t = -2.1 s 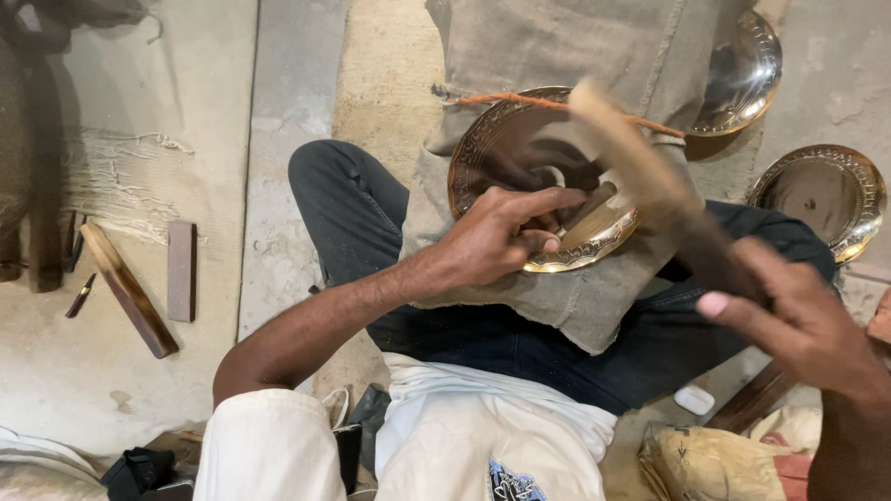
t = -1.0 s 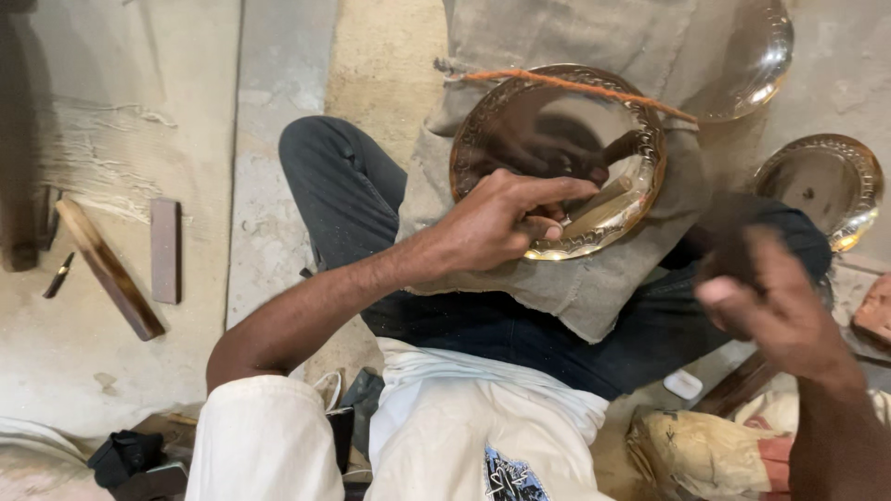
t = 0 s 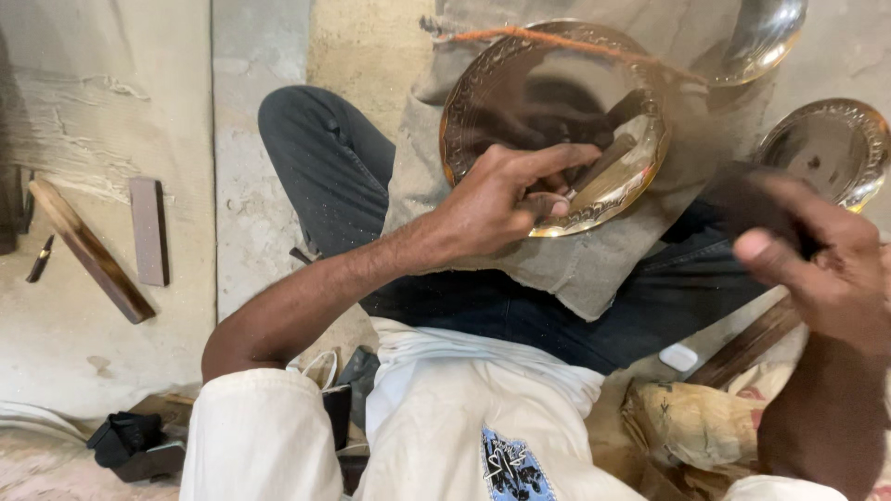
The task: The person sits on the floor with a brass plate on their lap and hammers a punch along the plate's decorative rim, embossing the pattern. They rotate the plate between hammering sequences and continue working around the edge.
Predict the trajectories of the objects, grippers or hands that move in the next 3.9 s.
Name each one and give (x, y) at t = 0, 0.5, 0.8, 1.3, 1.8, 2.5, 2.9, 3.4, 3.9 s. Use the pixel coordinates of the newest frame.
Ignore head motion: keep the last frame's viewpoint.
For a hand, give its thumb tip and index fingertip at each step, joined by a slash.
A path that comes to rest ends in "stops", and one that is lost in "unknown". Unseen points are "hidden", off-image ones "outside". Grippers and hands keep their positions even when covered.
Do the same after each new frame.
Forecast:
round brass plate with embossed rim: (553, 128) (545, 152) (546, 164) (548, 163) (567, 164) (565, 152) (562, 156) (566, 164) (569, 174)
flat wooden mallet stick: (724, 160) (694, 156) (746, 159) (658, 171) (818, 188) (703, 154) (700, 163) (795, 156) (765, 177)
slim metal punch: (600, 166) (591, 182) (585, 194) (592, 197) (613, 197) (613, 184) (612, 185) (610, 192) (611, 201)
left hand: (568, 203)/(601, 151) (553, 213)/(587, 165) (558, 222)/(586, 180) (561, 224)/(590, 184) (584, 229)/(613, 185) (585, 222)/(609, 169) (582, 219)/(608, 171) (585, 223)/(610, 174) (587, 229)/(614, 187)
right hand: (760, 233)/(771, 200) (718, 252)/(737, 201) (717, 247)/(729, 194) (714, 252)/(722, 217) (784, 244)/(776, 250) (776, 250)/(775, 229) (762, 244)/(774, 190) (778, 252)/(787, 219) (774, 252)/(773, 236)

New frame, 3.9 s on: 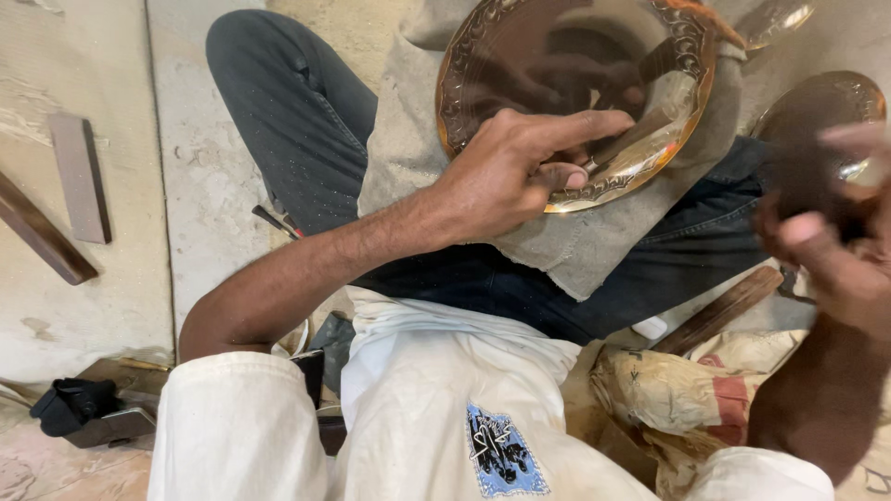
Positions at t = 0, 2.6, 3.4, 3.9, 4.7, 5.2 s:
round brass plate with embossed rim: (575, 89) outside stops
flat wooden mallet stick: (814, 118) hidden (803, 188) (883, 156) hidden hidden
round-headed steel punch: hidden hidden (220, 155) outside hidden hidden

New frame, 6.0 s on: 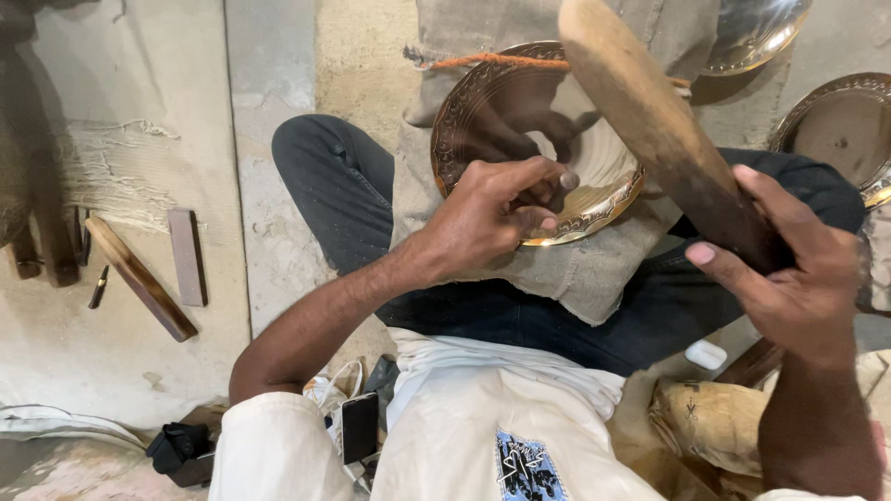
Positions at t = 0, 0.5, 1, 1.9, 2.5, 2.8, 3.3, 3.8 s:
round brass plate with embossed rim: (546, 143) (539, 130) (533, 120) (554, 114) (581, 111) (589, 107) (604, 109) (615, 110)
flat wooden mallet stick: (668, 139) (616, 151) (614, 141) (655, 133) (686, 151) (710, 137) (842, 156) (727, 204)
round-headed steel punch: (560, 189) (548, 181) (542, 175) (574, 161) (607, 167) (625, 166) (641, 174) (650, 182)
left hand: (556, 222)/(568, 176) (552, 205)/(565, 154) (546, 194)/(554, 147) (565, 189)/(581, 142) (594, 195)/(612, 149) (602, 196)/(626, 147) (611, 192)/(644, 153) (632, 209)/(658, 159)
right hand: (696, 252)/(743, 177) (709, 229)/(728, 145) (698, 222)/(714, 133) (726, 246)/(764, 163) (742, 244)/(802, 154) (784, 252)/(839, 185) (796, 297)/(889, 217) (765, 327)/(831, 263)

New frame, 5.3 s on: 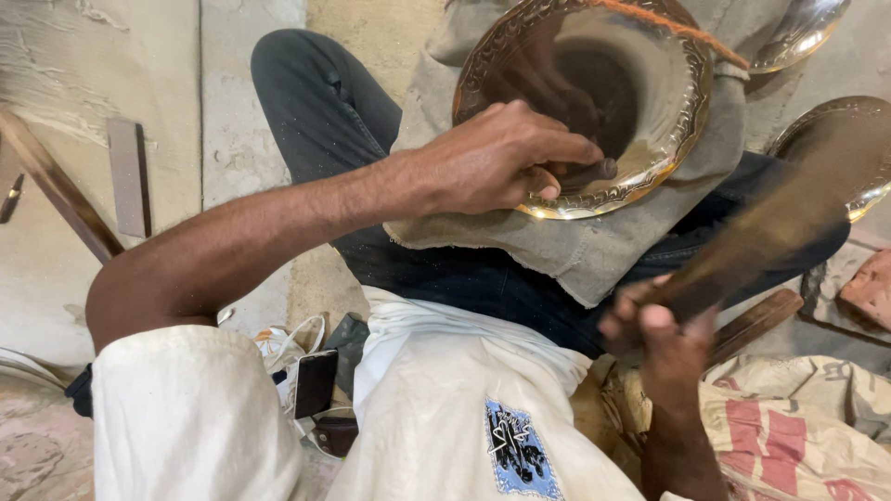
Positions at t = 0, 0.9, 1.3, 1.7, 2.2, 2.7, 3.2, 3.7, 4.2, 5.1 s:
round brass plate with embossed rim: (582, 97) (605, 78) (610, 78) (638, 72) (612, 63) (556, 66) (532, 69) (553, 74) (550, 71) (546, 66)
flat wooden mallet stick: (759, 237) (686, 224) (716, 235) (801, 288) (656, 233) (600, 235) (755, 135) (801, 60) (699, 100) (640, 106)
round-headed steel punch: (590, 173) (608, 166) (611, 170) (634, 173) (604, 169) (547, 165) (532, 81) (542, 123) (554, 125) (555, 125)
left hand: (564, 195)/(598, 153) (572, 182)/(618, 145) (575, 181)/(622, 150) (590, 185)/(643, 151) (565, 173)/(621, 143) (512, 169)/(566, 144) (513, 112)/(545, 78) (520, 154)/(552, 104) (548, 163)/(563, 105) (545, 157)/(557, 98)
right hand: (642, 311)/(650, 293) (639, 328)/(649, 310) (624, 335)/(631, 317) (654, 347)/(650, 330) (623, 349)/(624, 331) (574, 339)/(580, 322) (596, 255)/(660, 239) (697, 130)/(771, 77) (695, 199)/(776, 103) (685, 207)/(725, 107)

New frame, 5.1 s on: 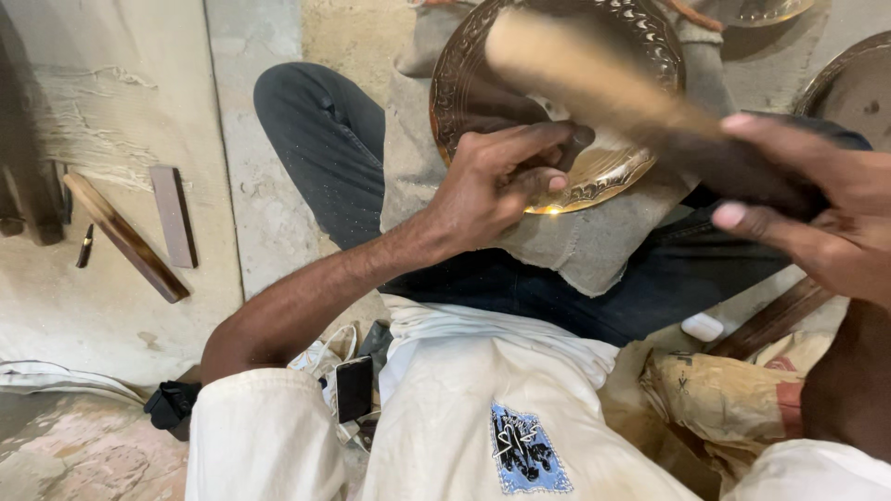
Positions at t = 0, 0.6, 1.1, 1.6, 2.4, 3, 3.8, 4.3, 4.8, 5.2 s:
round brass plate with embossed rim: (557, 95) (557, 93) (556, 94) (557, 90) (555, 82) (556, 78) (554, 73) (551, 74) (557, 70) (556, 67)
flat wooden mallet stick: (654, 118) (671, 119) (642, 140) (643, 120) (736, 112) (686, 119) (688, 152) (802, 116) (767, 176) (750, 184)
left hand: (566, 178)/(571, 123) (564, 177)/(571, 136) (568, 177)/(575, 135) (566, 179)/(576, 130) (559, 170)/(579, 125) (555, 170)/(577, 127) (550, 172)/(579, 128) (547, 167)/(568, 121) (547, 161)/(573, 119) (539, 153)/(573, 116)
right hand: (712, 209)/(740, 111) (710, 235)/(744, 139) (712, 236)/(751, 153) (707, 222)/(752, 148) (694, 234)/(760, 156) (687, 246)/(768, 179) (652, 275)/(715, 218) (740, 273)/(744, 229) (679, 265)/(686, 242) (649, 285)/(659, 263)

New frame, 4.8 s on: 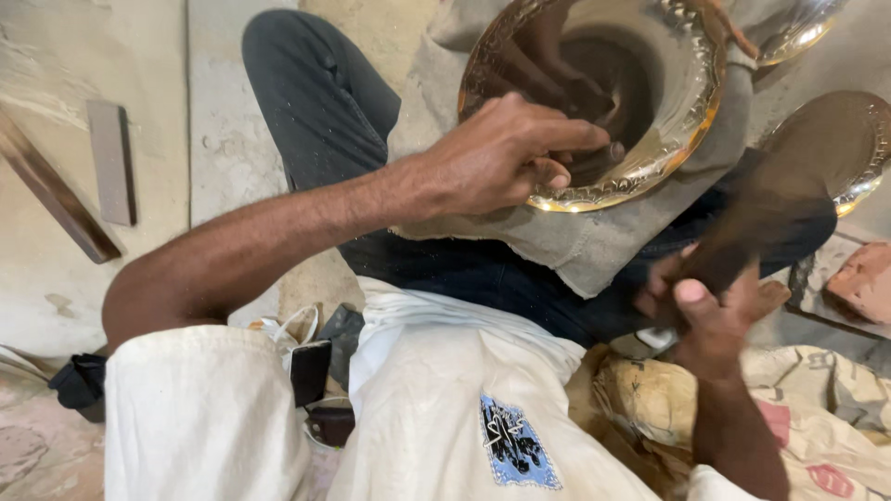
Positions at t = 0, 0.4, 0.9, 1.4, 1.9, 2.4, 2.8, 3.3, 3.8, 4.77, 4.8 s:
round brass plate with embossed rim: (590, 90) (591, 89) (594, 84) (592, 83) (591, 86) (589, 84) (588, 79) (582, 76) (579, 70) (561, 73) (559, 70)
flat wooden mallet stick: (752, 216) (735, 221) (688, 206) (637, 210) (692, 234) (642, 214) (695, 229) (637, 210) (681, 266) (624, 224) (668, 221)
round-headed steel punch: (596, 159) (596, 159) (595, 159) (589, 162) (591, 161) (588, 161) (584, 159) (577, 157) (570, 156) (542, 158) (544, 140)
left hand: (568, 175)/(599, 140) (562, 166)/(601, 137) (561, 173)/(599, 138) (560, 171)/(599, 143) (560, 172)/(596, 144) (558, 168)/(595, 144) (555, 163)/(596, 141) (546, 163)/(589, 139) (539, 156)/(583, 135) (508, 142)/(562, 129) (508, 126)/(569, 109)
right hand: (668, 284)/(673, 264) (637, 299)/(644, 279) (629, 306)/(635, 282) (620, 308)/(631, 293) (610, 307)/(615, 290) (607, 312)/(613, 288) (597, 307)/(602, 283) (592, 304)/(597, 278) (573, 310)/(574, 294) (579, 313)/(600, 296) (594, 308)/(619, 290)

